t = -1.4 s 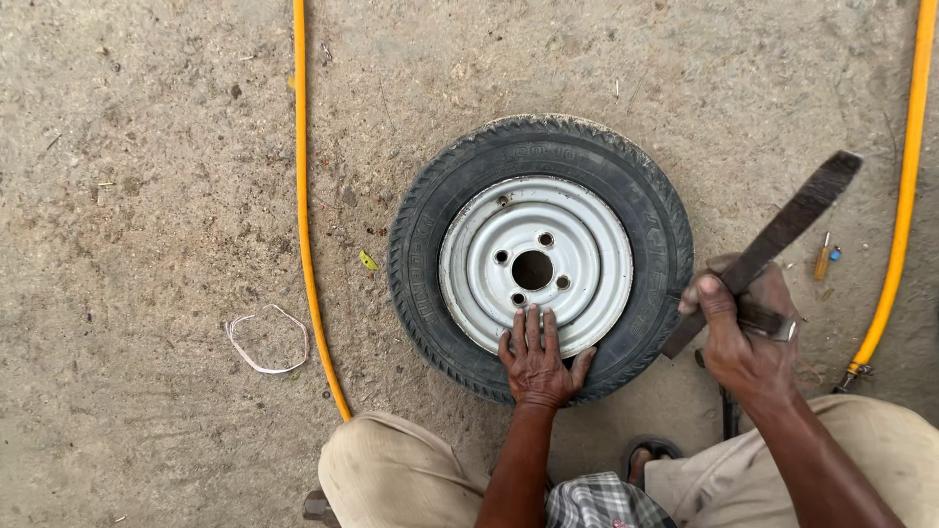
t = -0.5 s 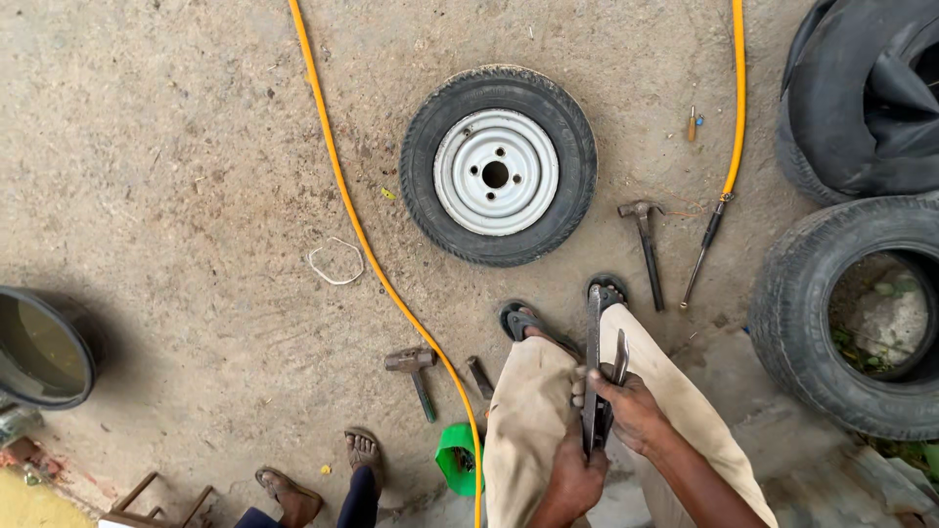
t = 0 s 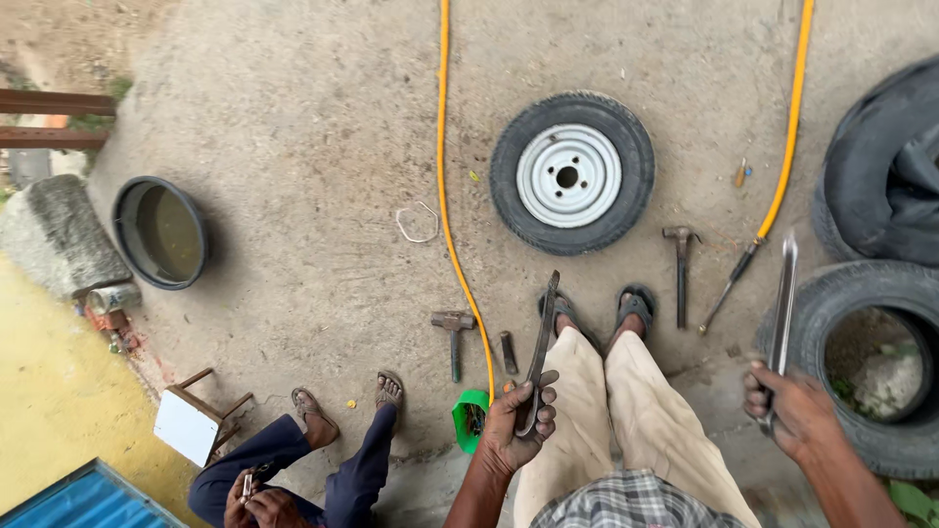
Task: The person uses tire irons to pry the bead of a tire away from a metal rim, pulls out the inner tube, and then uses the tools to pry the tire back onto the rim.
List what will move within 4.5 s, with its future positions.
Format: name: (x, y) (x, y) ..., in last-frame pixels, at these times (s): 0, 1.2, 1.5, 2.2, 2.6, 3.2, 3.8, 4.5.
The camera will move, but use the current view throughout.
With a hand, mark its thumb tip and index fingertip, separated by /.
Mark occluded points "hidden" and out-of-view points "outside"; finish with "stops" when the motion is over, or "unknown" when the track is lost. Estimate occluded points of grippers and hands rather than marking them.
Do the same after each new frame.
flat dark tire iron: (538, 352) (449, 370) (453, 331) (452, 300) (476, 231) (550, 139) (605, 122) (595, 129)
shiny curved steel tire iron: (781, 331) (793, 359) (821, 337) (864, 211) (840, 276) (732, 248) (694, 126) (696, 106)
left hand: (529, 386)/(553, 379) (450, 391)/(454, 404) (454, 350)/(456, 365) (458, 319)/(455, 340) (477, 250)/(470, 271) (550, 155)/(542, 175) (603, 129)/(602, 143) (588, 141)/(580, 153)
right hand: (754, 368)/(743, 362) (792, 418)/(789, 415) (818, 395)/(821, 405) (858, 248)/(852, 256) (843, 307)/(829, 312) (740, 289)/(738, 273) (701, 141)/(708, 142) (702, 116)/(709, 115)

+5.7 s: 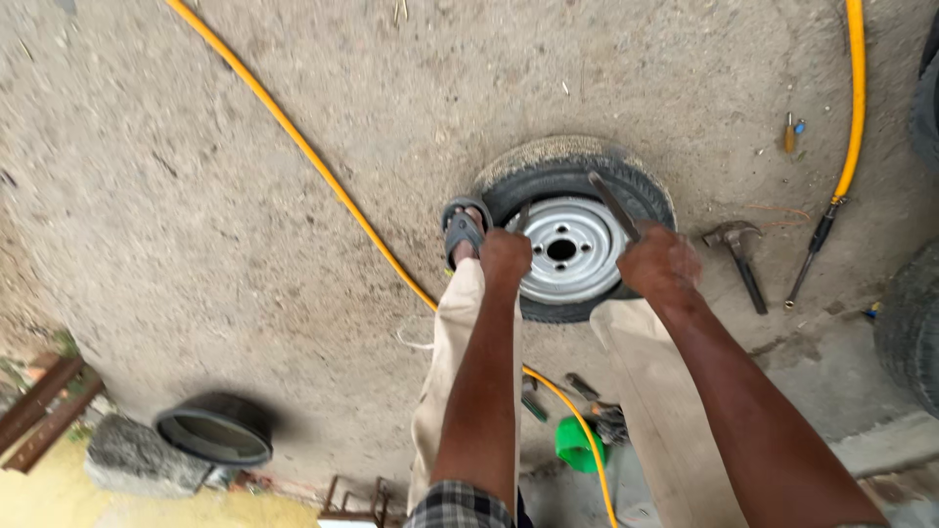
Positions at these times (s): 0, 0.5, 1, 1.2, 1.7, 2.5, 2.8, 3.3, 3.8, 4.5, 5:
flat dark tire iron: (518, 227) (515, 223) (517, 216) (523, 226) (524, 239) (511, 228) (514, 221) (511, 221) (514, 213) (513, 251) (499, 223)
shiny curved steel tire iron: (619, 214) (606, 208) (604, 201) (602, 197) (591, 223) (566, 184) (557, 201) (550, 214) (558, 214) (559, 242) (549, 220)
left hand: (518, 231)/(507, 240) (513, 227)/(508, 235) (537, 222)/(530, 228) (536, 240)/(531, 239) (537, 265)/(521, 254) (532, 254)/(524, 251) (528, 247)/(525, 246) (525, 245)/(521, 247) (522, 248)/(512, 232) (522, 281)/(512, 268) (515, 271)/(504, 255)
right hand: (630, 249)/(635, 225) (619, 244)/(627, 220) (616, 238)/(627, 205) (620, 247)/(613, 219) (616, 244)/(618, 227) (580, 188)/(602, 179) (575, 232)/(600, 235) (566, 240)/(583, 245) (567, 257)/(584, 256) (569, 278)/(589, 280) (564, 284)/(584, 285)

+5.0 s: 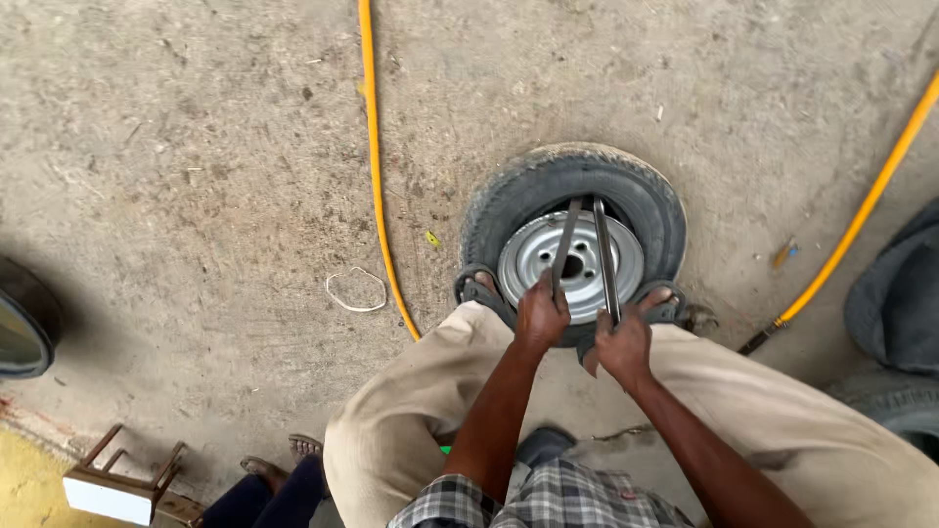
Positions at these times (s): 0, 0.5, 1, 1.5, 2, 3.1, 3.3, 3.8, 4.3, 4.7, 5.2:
flat dark tire iron: (562, 251) (562, 285) (572, 268) (560, 274) (563, 287) (552, 263) (554, 274) (549, 258) (526, 272) stops
shiny curved steel tire iron: (607, 267) (610, 295) (617, 282) (611, 302) (701, 297) (685, 256) (700, 262) (702, 256) (681, 263) (675, 276) (691, 231)
left hand: (561, 303)/(551, 284) (563, 316)/(551, 290) (568, 320)/(558, 298) (556, 329)/(543, 319) (555, 335)/(534, 313) (554, 305)/(537, 298) (557, 317)/(535, 308) (551, 274)/(536, 282) (545, 348)/(545, 344) (544, 340)/(542, 335) (679, 258)/(671, 276)
right hand: (603, 333)/(617, 342) (607, 331)/(618, 333) (613, 335)/(624, 343) (606, 362)/(621, 366) (734, 343)/(735, 316) (718, 290)/(721, 270) (736, 298)/(737, 279) (739, 287)/(736, 266) (713, 287)/(714, 275) (714, 298)/(716, 282) (761, 226)/(761, 219)

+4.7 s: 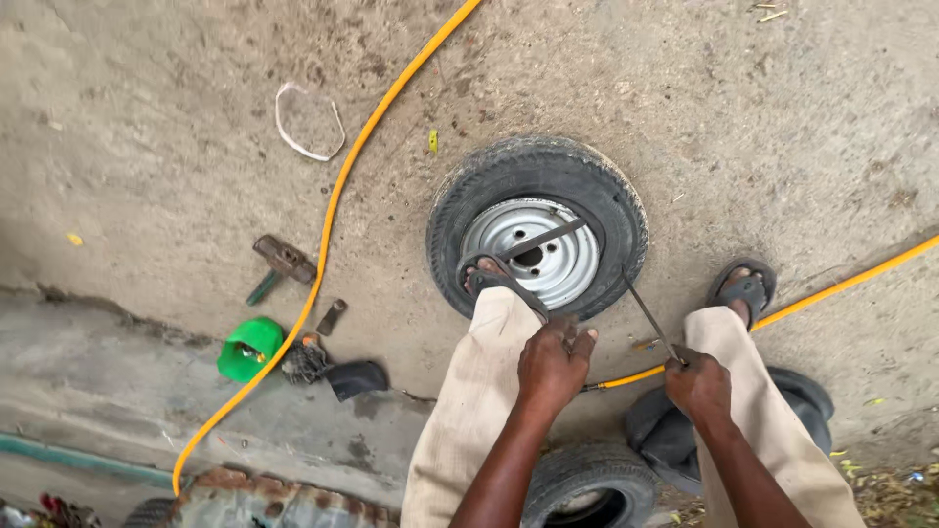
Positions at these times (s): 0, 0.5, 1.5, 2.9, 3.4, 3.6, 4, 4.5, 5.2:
shiny curved steel tire iron: (653, 323) (674, 294) (648, 282) (553, 278) (653, 325) (651, 304) (642, 300) (636, 310) (580, 289)
left hand: (591, 331)/(573, 317) (669, 314)/(638, 315) (651, 273)/(631, 278) (568, 309)/(550, 294) (609, 315)/(585, 304) (643, 333)/(616, 319) (666, 283)/(621, 306) (643, 292)/(623, 299) (564, 263)/(548, 246)
right hand: (673, 358)/(676, 346) (723, 328)/(722, 321) (694, 303)/(701, 313) (522, 326)/(514, 330) (683, 360)/(687, 356) (686, 337)/(690, 334) (690, 323)/(694, 326) (664, 342)/(661, 365) (551, 318)/(547, 330)

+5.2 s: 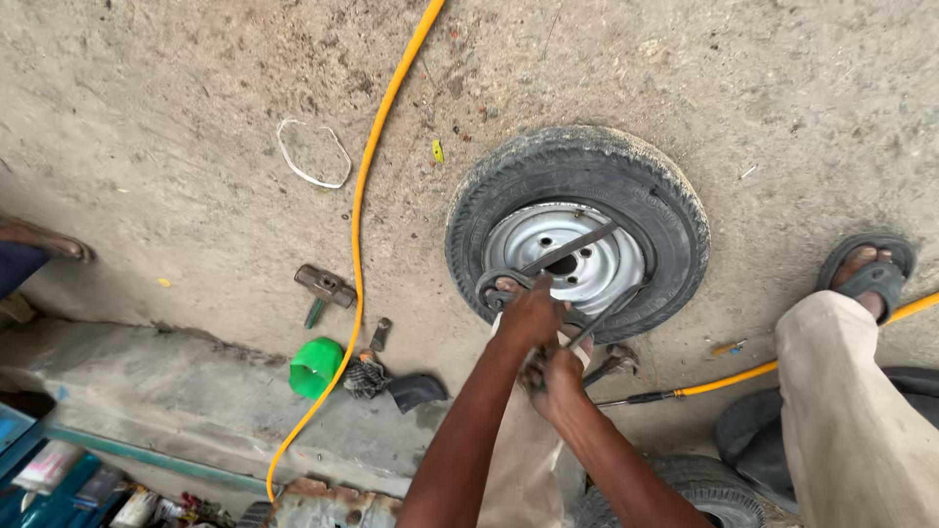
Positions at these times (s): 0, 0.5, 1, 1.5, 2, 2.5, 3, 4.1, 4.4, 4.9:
shiny curved steel tire iron: (590, 327) (898, 480) outside outside outside outside outside (668, 317) (664, 280) (664, 289)
left hand: (567, 301)/(550, 278) outside/(414, 512) outside/(422, 522) outside outside outside outside outside outside outside
right hand: (559, 360)/(554, 374) outside outside outside outside outside outside (697, 352)/(705, 340) (678, 310)/(693, 301) (690, 334)/(701, 330)

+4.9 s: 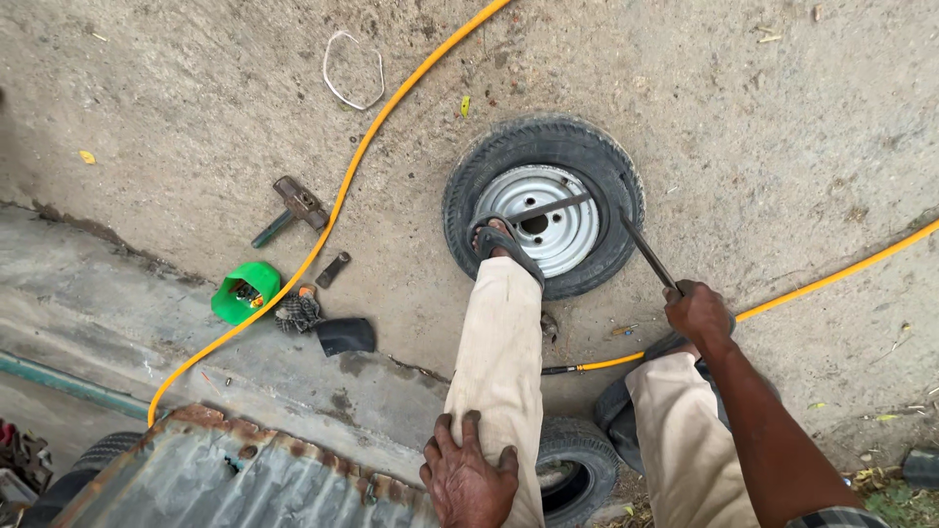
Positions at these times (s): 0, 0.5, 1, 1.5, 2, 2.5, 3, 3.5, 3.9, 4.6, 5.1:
shiny curved steel tire iron: (653, 260) (634, 307) (612, 295) (605, 294) (599, 323) (582, 258) (542, 253) (559, 300) (555, 320) (576, 322) (569, 324)
left hand: (511, 454)/(470, 408) (646, 303)/(607, 301) (628, 284)/(596, 295) (612, 287)/(585, 291) (597, 305)/(595, 311) (594, 278)/(570, 259) (567, 256)/(555, 244) (582, 265)/(570, 255) (581, 286)/(568, 282) (593, 319)/(555, 319) (583, 323)/(560, 324)
right hand: (670, 291)/(674, 293) (669, 347)/(668, 338) (651, 320)/(652, 323) (641, 314)/(645, 333) (622, 333)/(614, 350) (548, 294)/(536, 294) (508, 248)/(492, 249) (531, 332)/(527, 341) (576, 349)/(577, 343) (606, 345)/(604, 356) (588, 341)/(588, 375)

